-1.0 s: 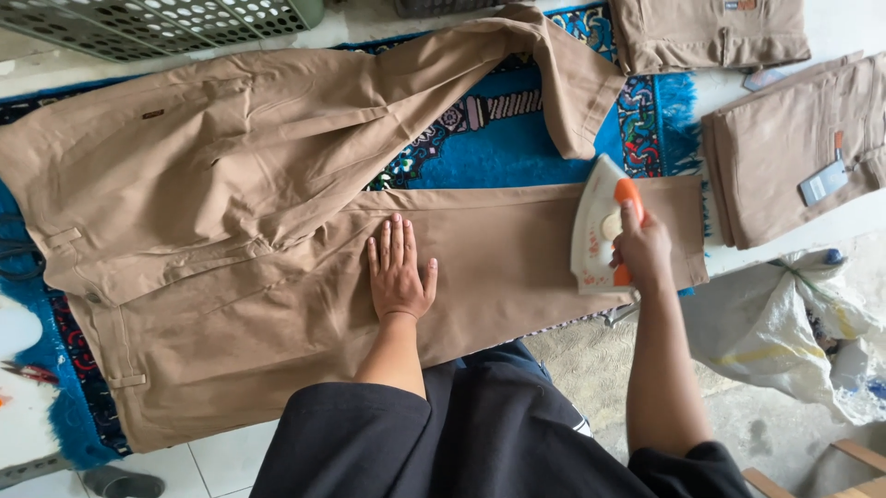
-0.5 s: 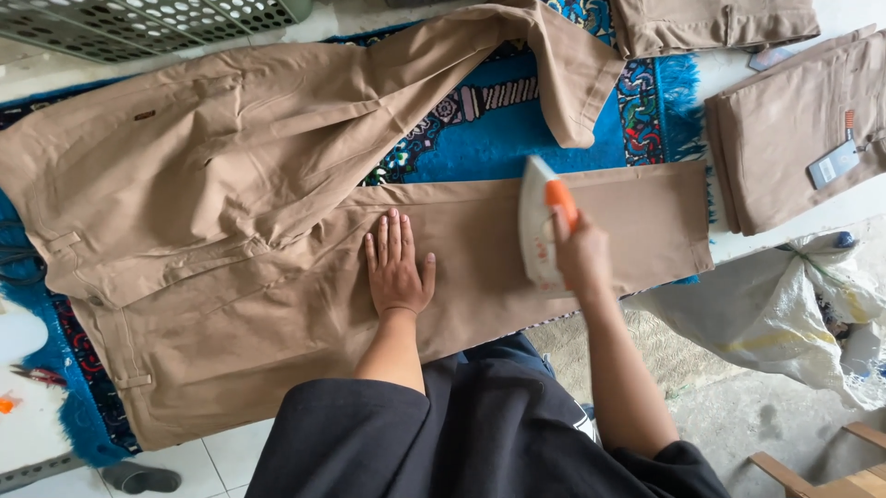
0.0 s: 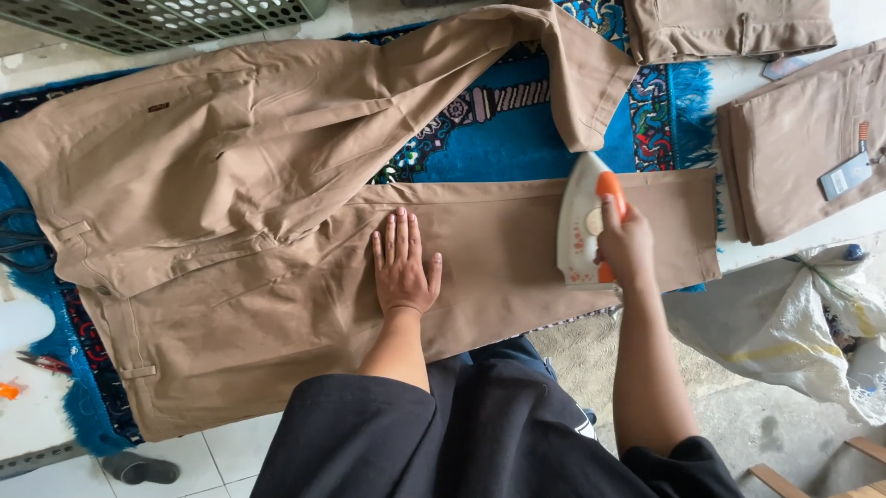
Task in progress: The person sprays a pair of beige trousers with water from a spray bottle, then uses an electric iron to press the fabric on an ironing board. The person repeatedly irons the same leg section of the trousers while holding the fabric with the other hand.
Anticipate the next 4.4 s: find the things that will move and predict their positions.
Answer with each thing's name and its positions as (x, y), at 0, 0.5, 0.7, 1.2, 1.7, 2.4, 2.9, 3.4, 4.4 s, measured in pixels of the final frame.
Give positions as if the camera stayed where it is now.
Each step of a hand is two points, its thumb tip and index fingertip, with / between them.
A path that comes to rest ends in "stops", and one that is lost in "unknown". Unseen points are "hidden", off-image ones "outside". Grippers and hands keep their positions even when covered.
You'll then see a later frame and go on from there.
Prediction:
white and orange electric iron: (588, 225) (589, 223) (600, 210) (582, 231) (578, 236) (575, 247) (617, 248) (629, 223) (624, 230)
left hand: (439, 255)/(412, 214) (439, 256)/(412, 214) (440, 255)/(412, 214) (438, 257)/(411, 215) (438, 255)/(412, 214) (435, 253)/(407, 213) (505, 314)/(497, 280) (502, 312)/(496, 279) (498, 312)/(480, 278)
right hand: (606, 197)/(605, 213) (605, 198)/(602, 224) (623, 177)/(621, 195) (595, 208)/(593, 234) (591, 216)/(591, 239) (588, 219)/(589, 236) (622, 224)/(618, 244) (630, 204)/(630, 216) (629, 203)/(625, 223)

